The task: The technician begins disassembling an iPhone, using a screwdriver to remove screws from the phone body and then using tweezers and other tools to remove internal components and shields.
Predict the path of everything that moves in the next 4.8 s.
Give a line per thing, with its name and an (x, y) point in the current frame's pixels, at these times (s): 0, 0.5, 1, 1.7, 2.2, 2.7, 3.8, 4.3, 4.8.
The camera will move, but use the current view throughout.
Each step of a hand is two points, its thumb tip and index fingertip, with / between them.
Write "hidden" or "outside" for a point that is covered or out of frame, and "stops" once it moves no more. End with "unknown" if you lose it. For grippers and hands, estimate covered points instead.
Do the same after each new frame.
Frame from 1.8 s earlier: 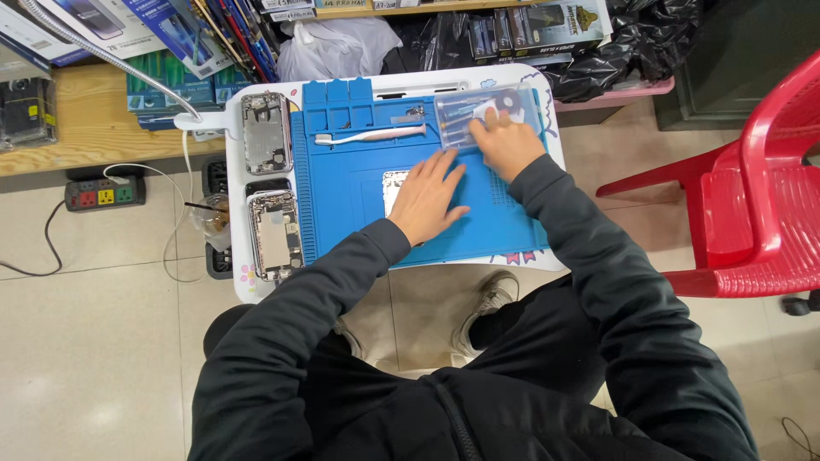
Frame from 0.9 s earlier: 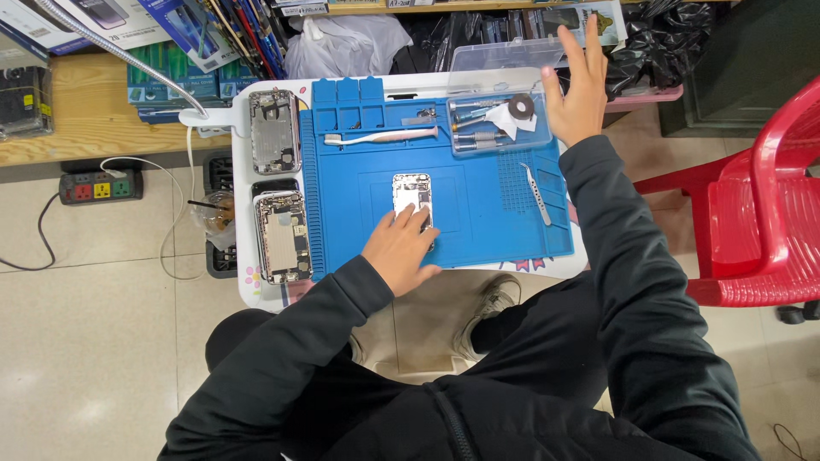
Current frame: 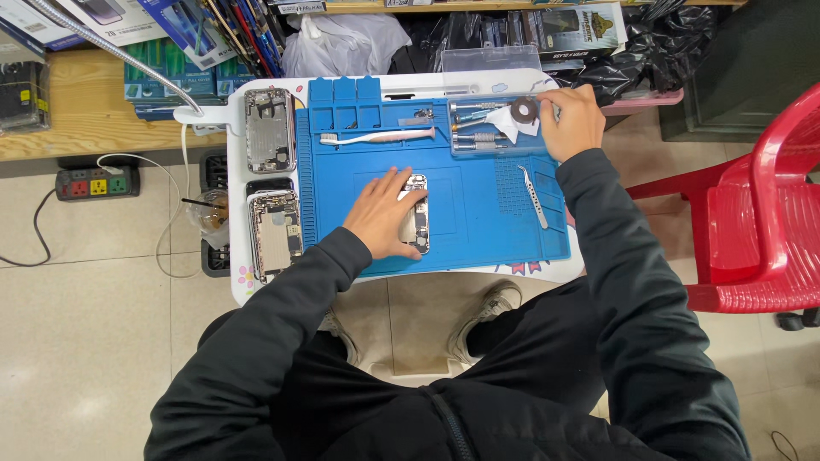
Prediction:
dark ring magnet: (524, 110) (527, 106) (529, 106) (530, 110) (538, 110) (550, 99) (538, 104) stops
crumpled white tissue: (509, 123) (509, 123) (514, 118) (515, 123) (529, 122) (536, 114) stops
left hand: (419, 259)/(424, 193) (415, 256)/(427, 191) (421, 248)/(421, 187) (448, 239)/(442, 169) (517, 154)/(503, 106) (512, 163)/(496, 111) (498, 158)/(495, 113) (502, 141)/(495, 114) (519, 144)/(519, 123)
right hand: (545, 102)/(539, 100) (516, 122)/(526, 100) (520, 115)/(531, 111) (521, 124)/(536, 100) (530, 124)/(542, 97) (538, 112)/(553, 87) (539, 120)/(538, 105) stops

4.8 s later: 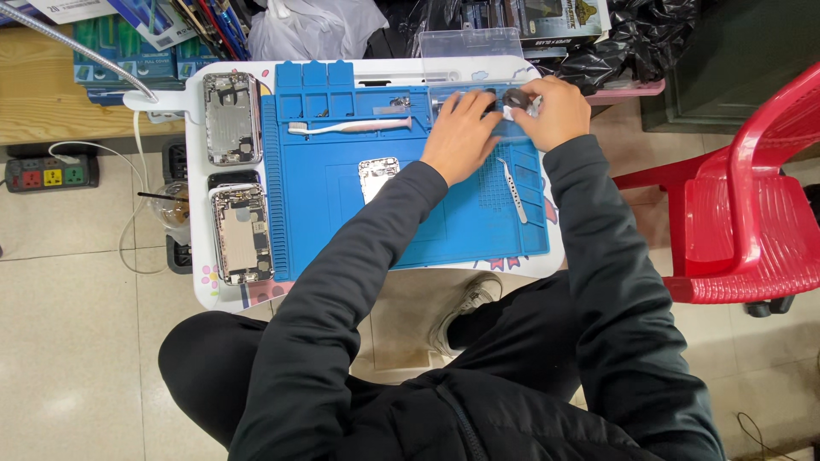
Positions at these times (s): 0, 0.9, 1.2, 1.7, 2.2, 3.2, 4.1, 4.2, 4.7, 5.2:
opened iPhone with bright silver shield: (381, 193) (381, 193) (381, 193) (381, 193) (381, 193) (381, 193) (385, 199) (389, 198) (390, 197) (396, 201)
dark ring magnet: (518, 99) (565, 129) (537, 157) (526, 150) (526, 147) (520, 143) stops
crumpled white tissue: (515, 111) (519, 91) stops
left hand: (497, 137)/(497, 116) (521, 125)/(511, 91) (478, 149)/(480, 105) (472, 141)/(476, 93) (472, 133)/(477, 81) (453, 147)/(461, 86) (400, 241)/(381, 194) (403, 240)/(385, 193) (409, 249)/(397, 173) (418, 252)/(400, 171)
right hand: (514, 109)/(520, 97) (572, 127)/(576, 123) (544, 156)/(542, 166) (534, 152)/(530, 155) (532, 142)/(542, 146) (518, 111)/(515, 120) (469, 110)/(473, 108) (466, 112)/(472, 107) (466, 109)/(467, 88) (465, 100)/(467, 88)

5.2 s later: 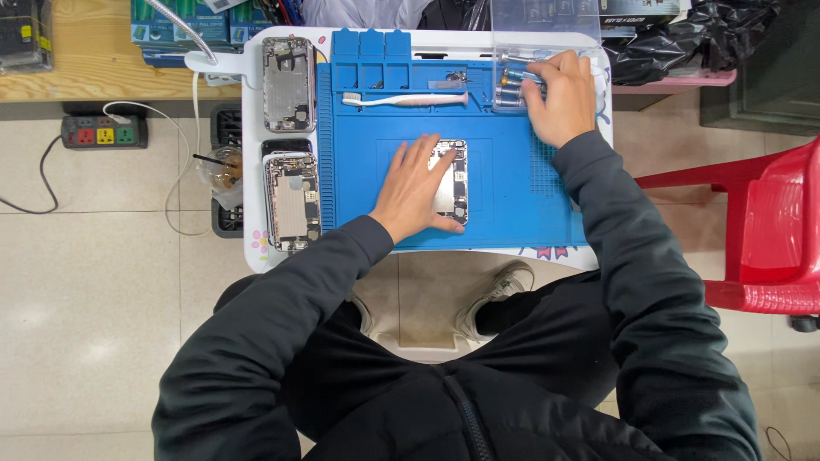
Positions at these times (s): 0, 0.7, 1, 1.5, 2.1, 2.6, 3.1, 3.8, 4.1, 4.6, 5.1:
teal precision screwdriver: (528, 76) (543, 75) (510, 120) (496, 123) (491, 125) (489, 126) (491, 127) (485, 129) stops
left hand: (464, 234)/(453, 150) (466, 239)/(464, 155) (468, 238)/(463, 155) (469, 235)/(462, 158) (473, 235)/(471, 174) (473, 234)/(471, 175) (472, 234)/(472, 174) (480, 229)/(471, 178) stops
right hand: (527, 80)/(530, 67) (539, 77)/(557, 34) (507, 123)/(520, 82) (485, 133)/(495, 98) (477, 138)/(490, 104) (476, 136)/(488, 105) (474, 137)/(489, 111) (488, 109)/(488, 108) (488, 115)/(479, 103) (481, 116)/(478, 112) (477, 120)/(476, 110)

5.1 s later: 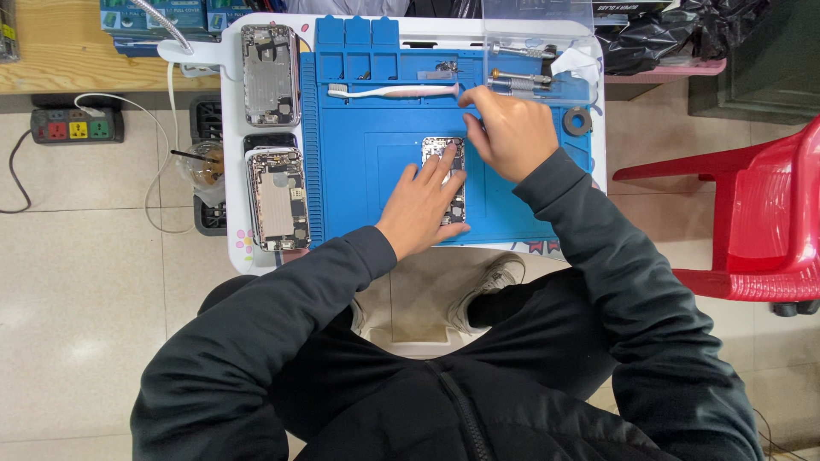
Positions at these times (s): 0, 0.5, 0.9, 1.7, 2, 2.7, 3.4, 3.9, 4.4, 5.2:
right hand: (468, 114)/(467, 103) (472, 115)/(469, 109) (467, 115)/(478, 113) (467, 122)/(464, 107) (469, 116)/(467, 110) (468, 115)/(471, 110) (472, 127)/(469, 113) (474, 124)/(474, 116) (472, 130)/(471, 121) (469, 122)/(471, 116)

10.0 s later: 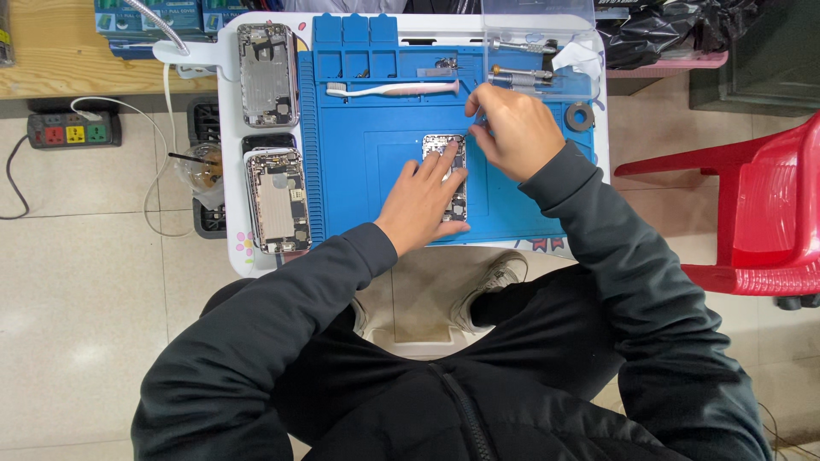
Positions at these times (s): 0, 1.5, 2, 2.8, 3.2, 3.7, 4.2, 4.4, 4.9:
left hand: (468, 227)/(459, 172) (467, 229)/(460, 172) (466, 228)/(458, 174) (467, 211)/(459, 175) stops
right hand: (474, 125)/(474, 114) (478, 122)/(482, 123) (472, 126)/(466, 111) (472, 116)/(474, 106) (460, 115)/(475, 109) (466, 114)/(466, 111) (463, 114)/(469, 112) (467, 112)/(469, 109) (469, 109)/(467, 106)

